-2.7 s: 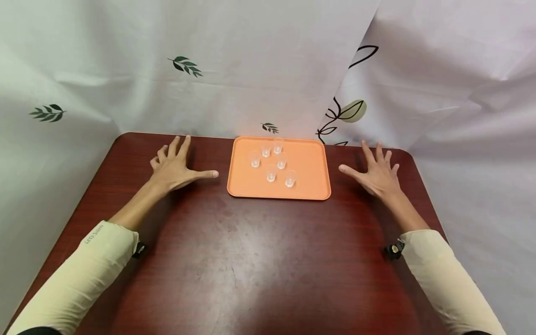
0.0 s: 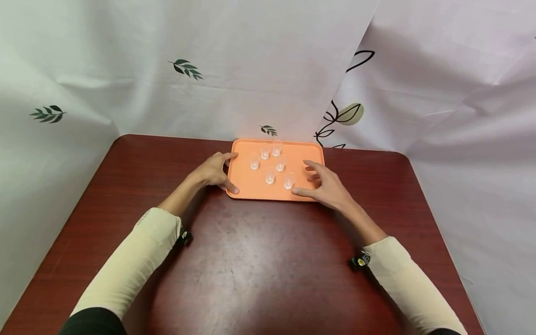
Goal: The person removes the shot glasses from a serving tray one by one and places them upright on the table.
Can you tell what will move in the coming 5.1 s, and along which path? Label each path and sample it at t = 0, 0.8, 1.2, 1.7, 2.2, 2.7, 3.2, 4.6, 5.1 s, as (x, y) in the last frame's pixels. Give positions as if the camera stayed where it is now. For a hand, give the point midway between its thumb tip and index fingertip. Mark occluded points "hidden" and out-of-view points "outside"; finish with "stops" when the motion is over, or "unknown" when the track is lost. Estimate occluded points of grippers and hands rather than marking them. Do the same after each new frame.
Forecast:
clear shot glass: (289, 181) (291, 180) (297, 178) (315, 170) (331, 159) (337, 153) stops
right hand: (295, 175) (282, 180) (289, 178) (308, 168) (327, 154) (335, 147) (334, 145) (341, 154) (336, 159)

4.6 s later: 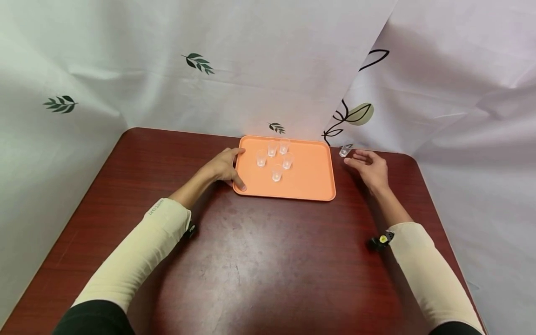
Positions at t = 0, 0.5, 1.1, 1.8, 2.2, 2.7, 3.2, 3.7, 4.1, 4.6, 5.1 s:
clear shot glass: (287, 163) (287, 163) (287, 163) (287, 163) (287, 163) (288, 163) (291, 164) (298, 168) (307, 169) (320, 170) (327, 169)
right hand: (349, 154) (344, 159) (323, 162) (303, 164) (295, 161) (286, 159) (286, 161) (294, 163) (304, 164) (318, 165) (326, 164)

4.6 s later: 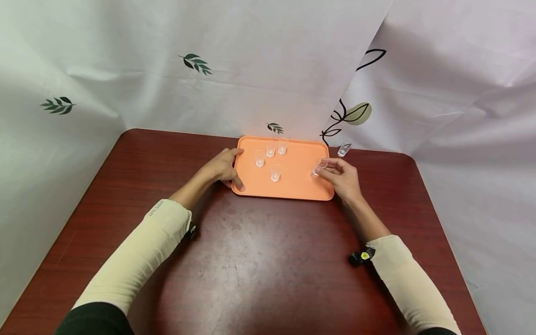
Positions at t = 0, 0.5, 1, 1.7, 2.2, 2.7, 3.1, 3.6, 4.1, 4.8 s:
clear shot glass: (318, 169) (326, 169) (341, 163) (357, 157) (356, 155) stops
right hand: (317, 165) (325, 164) (342, 158) (358, 152) (357, 149) (358, 148) (361, 151) (363, 157) (353, 161) (323, 162)

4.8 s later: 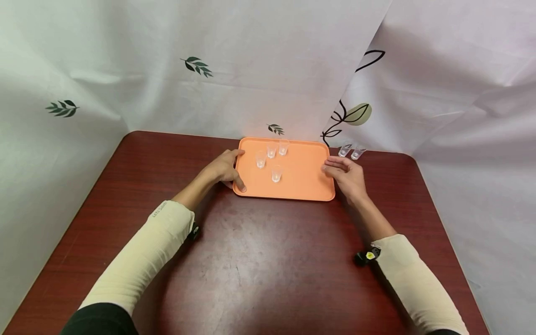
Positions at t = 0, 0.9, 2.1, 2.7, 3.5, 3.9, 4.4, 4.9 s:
clear shot glass: (276, 175) (276, 175) (278, 174) (287, 175) (316, 173) (333, 170) (351, 168) (365, 167)
right hand: (323, 162) (283, 171) (271, 173) (280, 173) (312, 168) (331, 164) (350, 163) (365, 161)

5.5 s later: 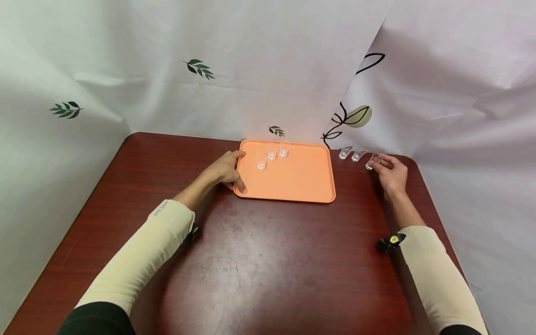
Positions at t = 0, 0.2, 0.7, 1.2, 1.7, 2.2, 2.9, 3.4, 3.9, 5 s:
right hand: (372, 158) (372, 157) (373, 153) (373, 155) (377, 160) (375, 165) (348, 160) (323, 158) (303, 162) (267, 161)

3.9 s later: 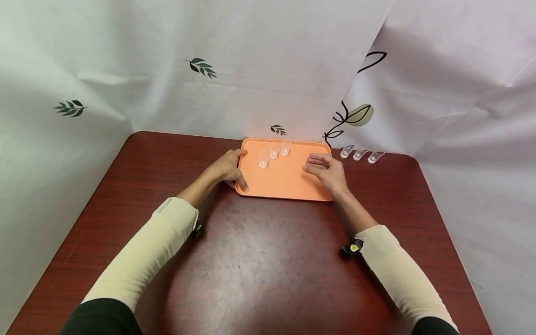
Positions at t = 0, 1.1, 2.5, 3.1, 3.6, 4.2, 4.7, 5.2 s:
clear shot glass: (263, 162) (263, 162) (273, 165) (291, 167) (308, 164) (336, 161) (354, 164) (370, 164)
right hand: (304, 161) (268, 159) (267, 162) (286, 163) (305, 159) (333, 156) (354, 158) (371, 159)

